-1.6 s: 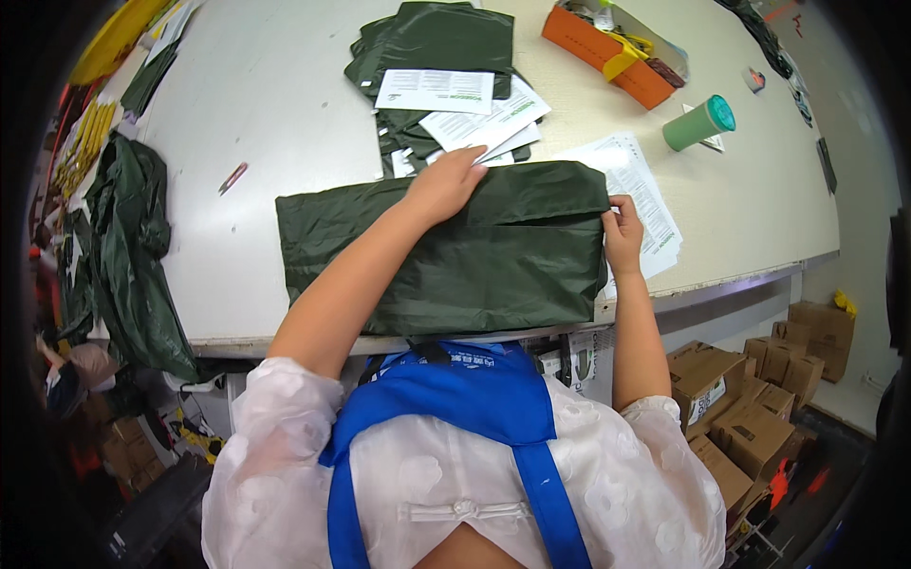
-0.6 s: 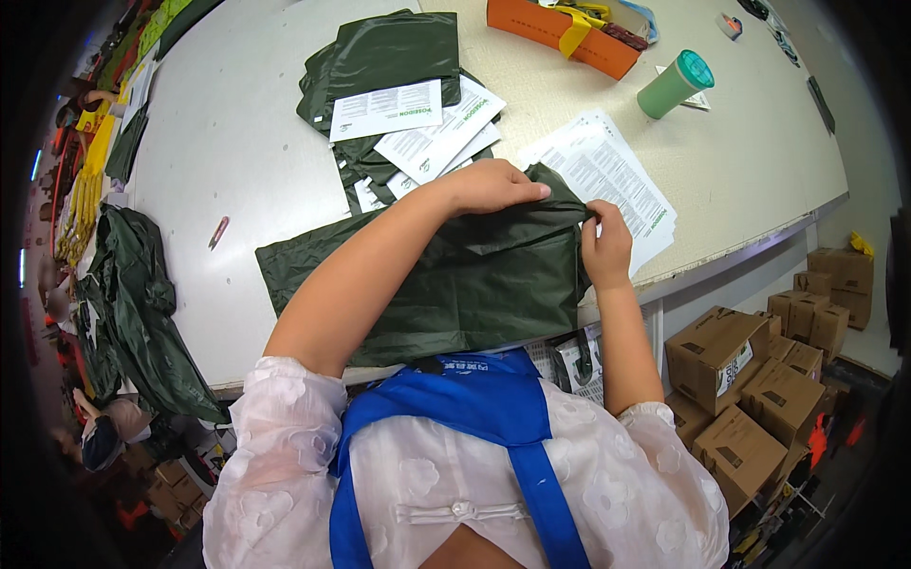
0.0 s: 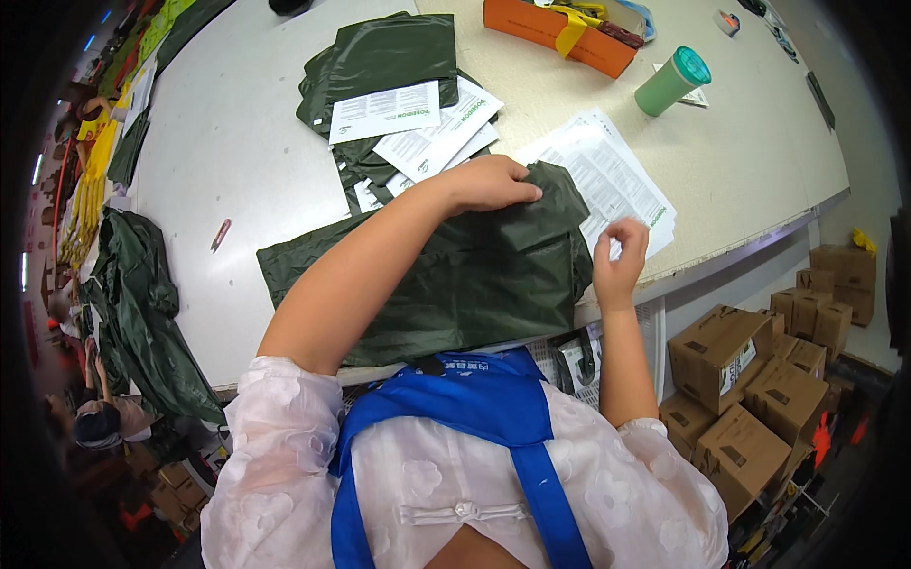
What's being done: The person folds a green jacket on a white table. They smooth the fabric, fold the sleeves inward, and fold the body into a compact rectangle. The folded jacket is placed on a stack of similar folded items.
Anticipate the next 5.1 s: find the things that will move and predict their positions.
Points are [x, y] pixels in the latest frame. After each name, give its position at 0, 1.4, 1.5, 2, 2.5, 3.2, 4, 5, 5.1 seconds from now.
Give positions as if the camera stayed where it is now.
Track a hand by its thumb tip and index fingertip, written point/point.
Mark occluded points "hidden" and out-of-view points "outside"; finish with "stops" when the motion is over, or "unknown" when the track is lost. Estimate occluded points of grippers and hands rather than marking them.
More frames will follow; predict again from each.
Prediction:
dark green jacket: [444, 277] [431, 279] [428, 274] [414, 274] [407, 273] [472, 234] [505, 244] [408, 246] [407, 246]
left hand: [539, 196]/[515, 204] [478, 189]/[467, 146] [390, 220]/[374, 180] [340, 359]/[317, 335] [374, 295]/[353, 262] [416, 309]/[410, 237] [450, 288]/[436, 268] [350, 299]/[393, 271] [374, 309]/[399, 280]
right hand: [601, 232]/[605, 222] [559, 212]/[558, 205] [560, 207]/[568, 197] [559, 182]/[569, 163] unknown

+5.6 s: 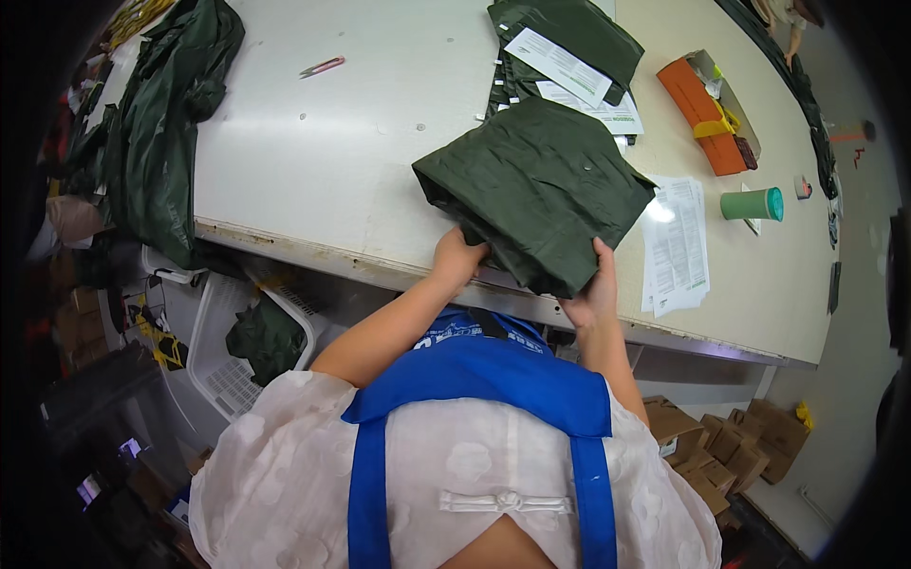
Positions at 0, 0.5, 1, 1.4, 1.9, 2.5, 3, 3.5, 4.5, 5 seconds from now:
dark green jacket: [535, 192] [524, 190] [508, 192] [496, 199] [488, 215] [474, 206] [521, 198] [506, 229] [505, 242] [514, 232]
green pouch with white label: [575, 46] [575, 46] [575, 46] [575, 46] [575, 46] [575, 46] [575, 46] [572, 40] [587, 53] [435, 78]
left hand: [488, 245]/[487, 234] [461, 229]/[460, 213] [458, 240]/[473, 220] [440, 246]/[435, 225] [449, 265]/[431, 240] [497, 268]/[505, 274] [402, 135]/[391, 106] [527, 50]/[501, 25] [530, 69]/[519, 61] [375, 122]/[361, 114]
right hand: [600, 239]/[573, 227] [563, 251]/[543, 236] [512, 260]/[502, 261] [590, 191]/[573, 188] [545, 235]/[544, 213] [499, 292]/[529, 203] [546, 259]/[560, 198] [547, 292]/[560, 232] [522, 287]/[527, 219] [560, 285]/[566, 224]

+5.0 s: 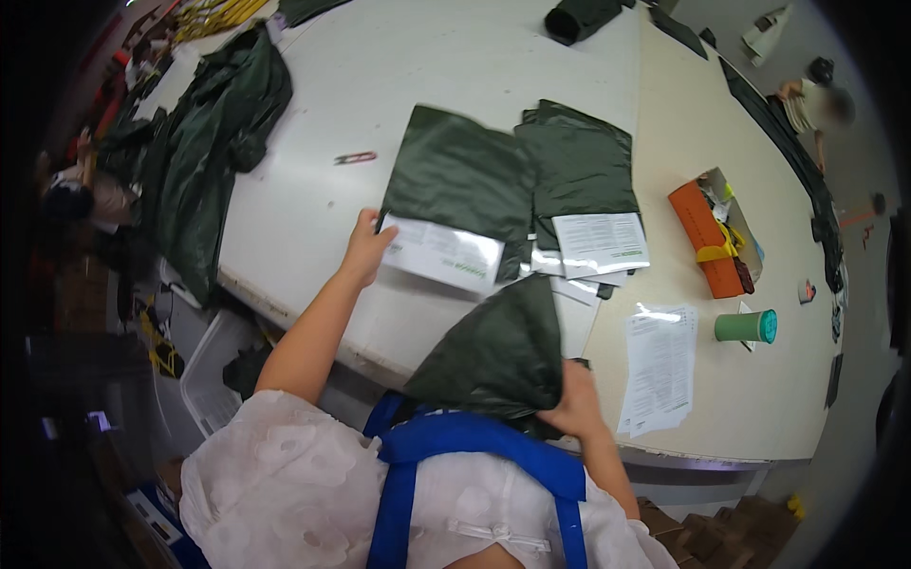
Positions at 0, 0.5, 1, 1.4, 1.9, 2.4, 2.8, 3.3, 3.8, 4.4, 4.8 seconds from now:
dark green jacket: [505, 356] [520, 321] [403, 370] [471, 337] [405, 365] [397, 362] [454, 347] [449, 350] [440, 336] [475, 313] [488, 309]
green pouch with white label: [455, 196] [397, 287] [369, 279] [392, 279] [381, 259] [383, 270] [372, 264] [387, 260] [406, 245] [450, 234] [457, 231]
left hand: [396, 229]/[385, 217] [367, 344]/[356, 312] [372, 345]/[382, 314] [377, 329]/[382, 303] [361, 310]/[376, 294] [339, 317]/[364, 301] [350, 337]/[354, 330] [367, 341]/[362, 332] [418, 288]/[416, 271] [393, 302]/[384, 268] [421, 299]/[419, 295]
right hand: [540, 407]/[553, 354] [524, 368]/[555, 333] [466, 419]/[461, 345] [507, 395]/[512, 362] [458, 404]/[459, 373] [446, 392]/[445, 369] [481, 379]/[491, 359] [473, 374]/[485, 350] [463, 374]/[478, 329] [496, 357]/[511, 332] [511, 352]/[524, 331]

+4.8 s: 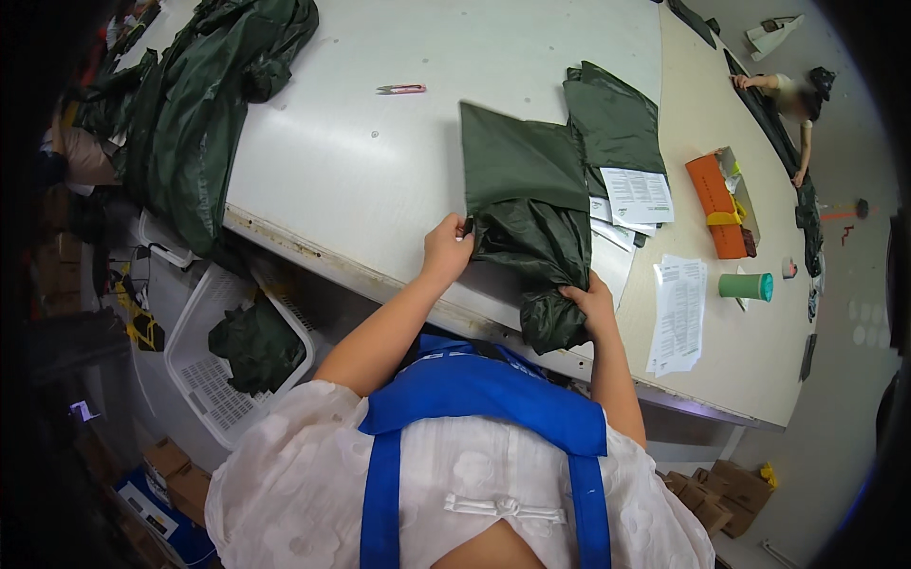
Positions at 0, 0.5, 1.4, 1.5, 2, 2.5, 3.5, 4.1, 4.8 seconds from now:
dark green jacket: [538, 249] [554, 261] [511, 296] [509, 282] [507, 311] [540, 299] [544, 276] [492, 292] [484, 296]
green pouch with white label: [524, 168] [537, 168] [486, 181] [478, 169] [455, 234] [540, 205] [551, 190] [495, 214] [508, 203]
left hand: [475, 235]/[471, 232] [488, 259]/[480, 251] [567, 253]/[569, 246] [560, 228]/[562, 219] [511, 219]/[509, 214] [484, 251]/[504, 232] [481, 299]/[501, 264] [483, 285]/[493, 268] [489, 264]/[475, 223]
right hand: [564, 291]/[571, 271] [577, 283]/[577, 269] [539, 294]/[549, 248] [543, 295]/[552, 243] [540, 311]/[526, 260] [561, 286]/[579, 263] [570, 242]/[574, 222] [524, 257]/[526, 248] [483, 264]/[493, 243]

